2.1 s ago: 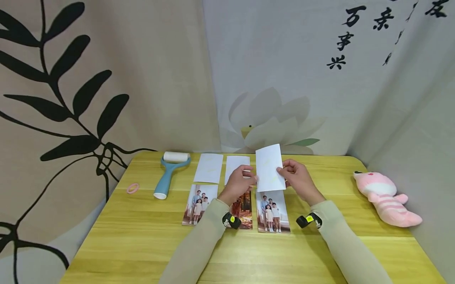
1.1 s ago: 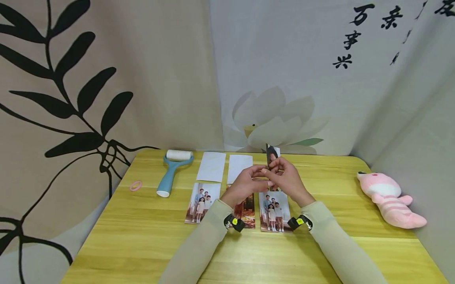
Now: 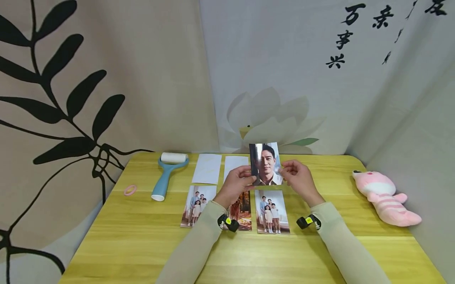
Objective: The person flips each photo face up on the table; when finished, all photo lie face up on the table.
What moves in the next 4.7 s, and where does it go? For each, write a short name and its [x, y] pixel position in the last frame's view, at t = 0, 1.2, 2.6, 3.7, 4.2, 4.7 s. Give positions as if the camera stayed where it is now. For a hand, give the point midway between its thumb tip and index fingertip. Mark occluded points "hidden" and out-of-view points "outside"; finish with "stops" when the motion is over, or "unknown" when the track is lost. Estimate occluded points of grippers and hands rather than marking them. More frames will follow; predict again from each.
left hand: [251, 172] [251, 175] [251, 174] [229, 174] [230, 178] [230, 178]
right hand: [276, 168] [276, 173] [275, 173] [243, 161] [235, 157] [233, 159]

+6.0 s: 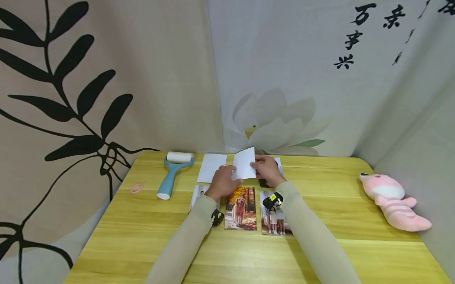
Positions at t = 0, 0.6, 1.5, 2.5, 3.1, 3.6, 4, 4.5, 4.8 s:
left hand: [235, 174] [242, 168] [244, 171] [232, 171] [229, 170] [228, 171] [227, 173] stops
right hand: [247, 160] [247, 158] [238, 164] [254, 163] [250, 169] [250, 171] [249, 172] stops

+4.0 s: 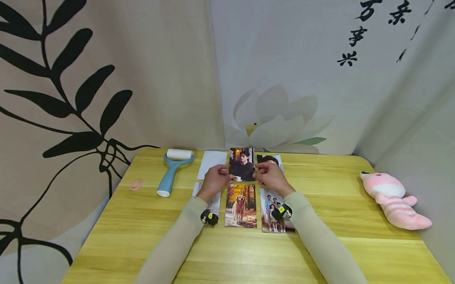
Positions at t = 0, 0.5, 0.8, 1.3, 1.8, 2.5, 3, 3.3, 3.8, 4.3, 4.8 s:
left hand: [228, 171] [226, 173] [226, 173] [224, 172] [215, 172] [201, 174] stops
right hand: [250, 170] [250, 172] [249, 173] [248, 173] [237, 166] [219, 154] [213, 150] [212, 153] [215, 154] [215, 153] [220, 152]

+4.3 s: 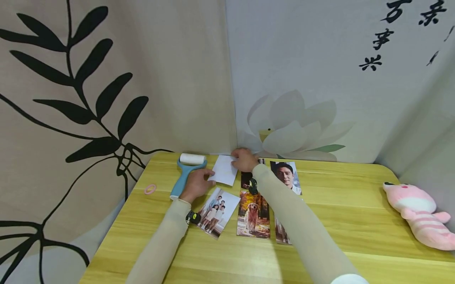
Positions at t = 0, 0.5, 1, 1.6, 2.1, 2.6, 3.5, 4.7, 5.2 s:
photo of a dog in autumn leaves: [225, 170] [226, 167] [227, 166] [232, 164] [239, 164] [241, 164] [239, 167] [234, 168] [228, 169]
left hand: [211, 177] [212, 177] [213, 177] [219, 180] [227, 179] [235, 168] [231, 172] [217, 172] [211, 173]
right hand: [227, 158] [233, 157] [233, 160] [235, 164] [240, 166] [236, 169] [235, 173] [244, 176] [237, 178]

